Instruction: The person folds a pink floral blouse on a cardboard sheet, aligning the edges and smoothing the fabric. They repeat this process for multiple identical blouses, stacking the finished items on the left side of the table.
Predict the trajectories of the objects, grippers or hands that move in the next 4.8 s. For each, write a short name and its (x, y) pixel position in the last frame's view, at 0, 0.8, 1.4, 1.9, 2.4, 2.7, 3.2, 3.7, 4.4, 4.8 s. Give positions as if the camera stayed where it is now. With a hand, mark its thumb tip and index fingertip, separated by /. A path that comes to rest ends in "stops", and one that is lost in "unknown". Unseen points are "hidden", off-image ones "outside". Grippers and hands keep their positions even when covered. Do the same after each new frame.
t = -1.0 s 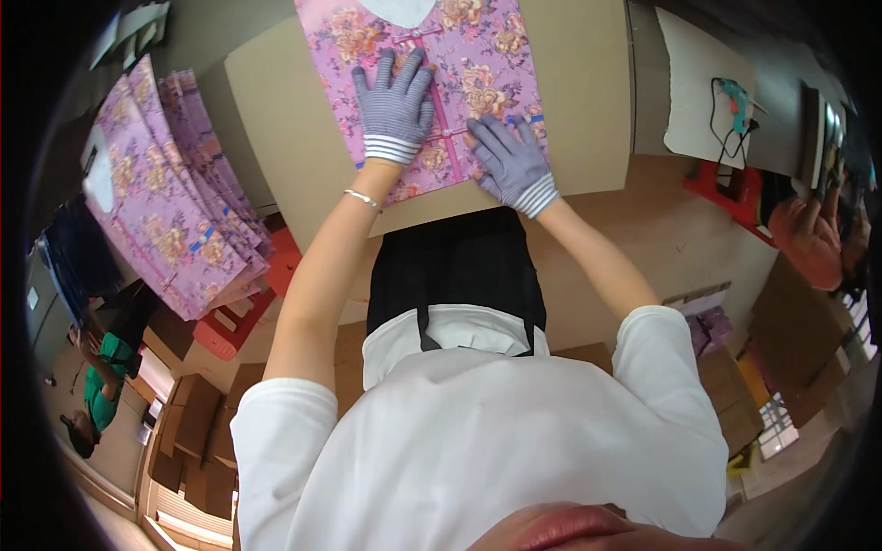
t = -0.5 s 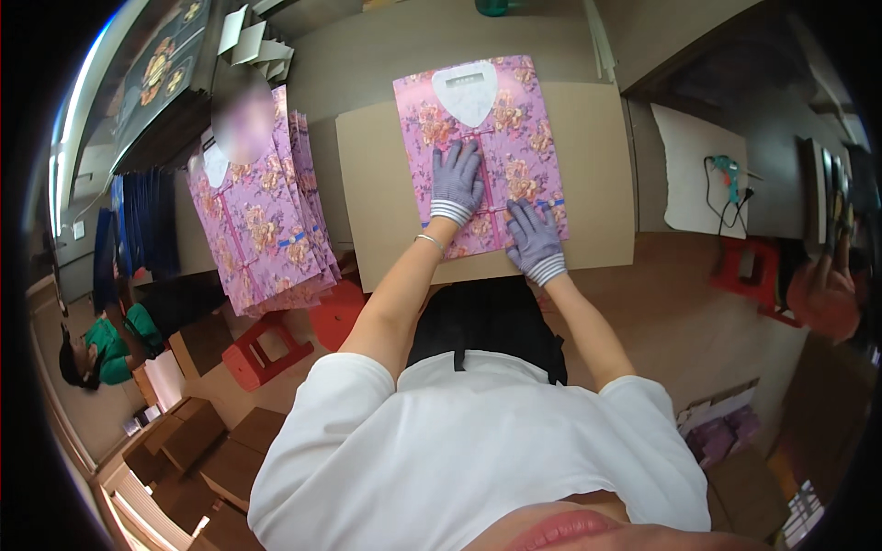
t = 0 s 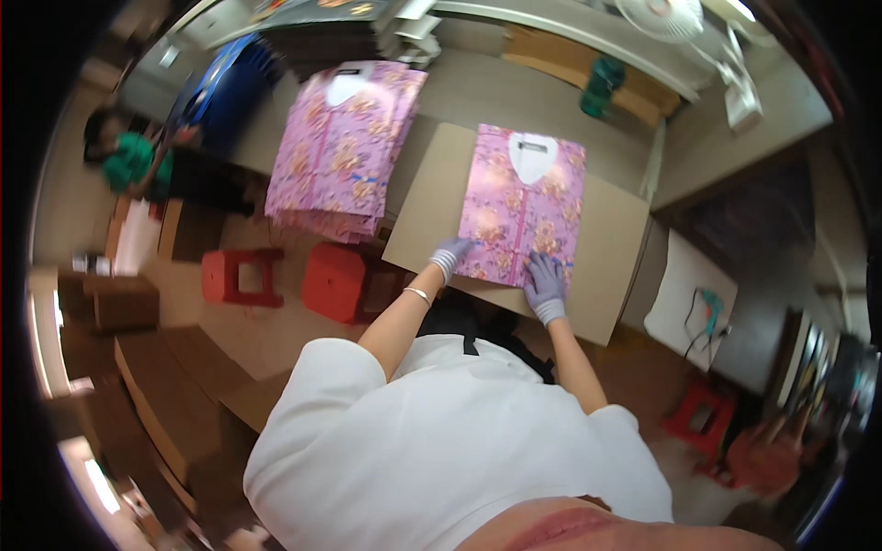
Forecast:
pink floral folded blouse: (522, 205) (319, 143) (352, 149) stops
left hand: (456, 242)/(454, 240) (261, 197)/(253, 188) (429, 207)/(432, 182) (419, 219)/(410, 191) (424, 221)/(409, 188) (427, 220)/(410, 188) (424, 209)/(410, 179) stops
right hand: (515, 281)/(517, 259) (567, 292)/(566, 289) (539, 313)/(547, 306) (683, 384)/(719, 362) unknown

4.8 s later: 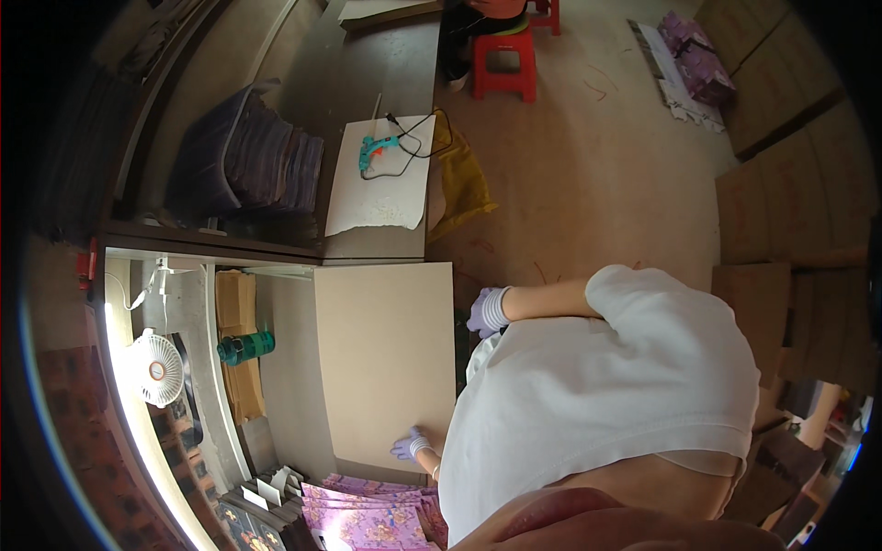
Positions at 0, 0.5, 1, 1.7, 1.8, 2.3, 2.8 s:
left hand: (411, 427)/(391, 446) (419, 425)/(394, 446) (431, 426)/(400, 444) (415, 436)/(399, 452) (426, 431)/(404, 445) (439, 425)/(398, 445) (441, 428)/(402, 446)
right hand: (484, 336)/(482, 328) (508, 317)/(504, 310) (439, 307)/(402, 282) stops

